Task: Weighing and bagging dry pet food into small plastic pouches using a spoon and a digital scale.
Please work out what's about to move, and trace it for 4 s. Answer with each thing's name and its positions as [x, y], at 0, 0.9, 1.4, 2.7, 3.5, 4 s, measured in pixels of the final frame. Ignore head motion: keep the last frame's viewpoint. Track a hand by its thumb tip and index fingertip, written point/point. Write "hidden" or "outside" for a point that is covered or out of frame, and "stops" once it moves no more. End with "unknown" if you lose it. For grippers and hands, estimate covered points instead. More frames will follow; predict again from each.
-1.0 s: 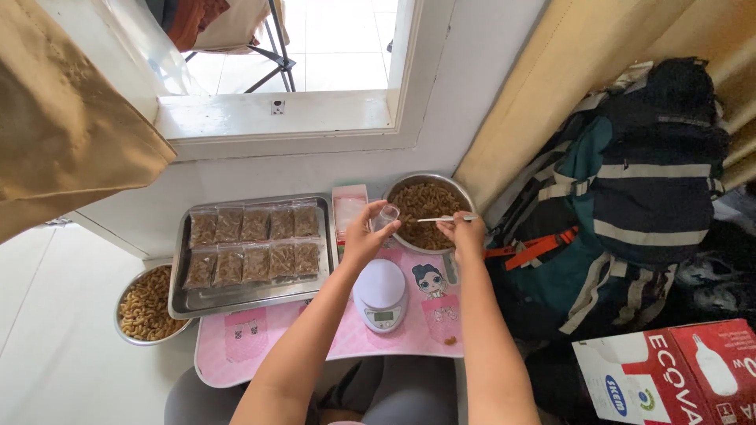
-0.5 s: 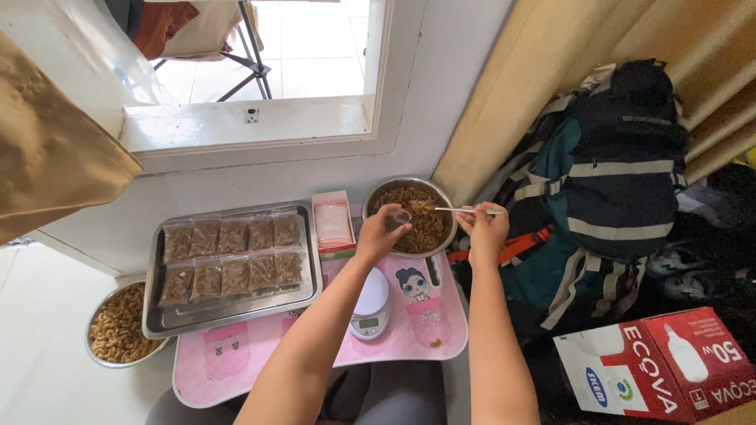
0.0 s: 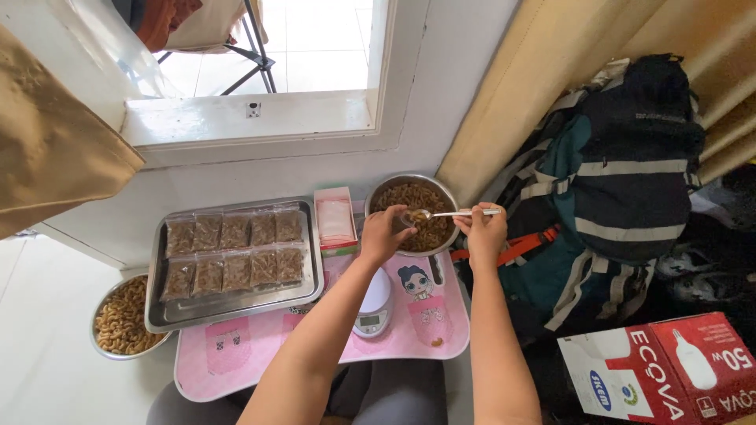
small clear plastic pouch: [405, 221] [405, 222] [386, 208] [395, 212] [382, 207] [376, 238]
metal spoon: [456, 214] [457, 208] [437, 221] [442, 204] [434, 230] [439, 246]
left hand: [413, 231]/[403, 207] [415, 231]/[404, 208] [399, 213]/[386, 193] [404, 221]/[393, 199] [394, 207]/[383, 193] [388, 244]/[375, 219]
right hand: [480, 210]/[481, 208] [481, 204]/[481, 203] [440, 219]/[437, 217] [466, 198]/[467, 196] [451, 224]/[451, 224] [465, 250]/[464, 246]

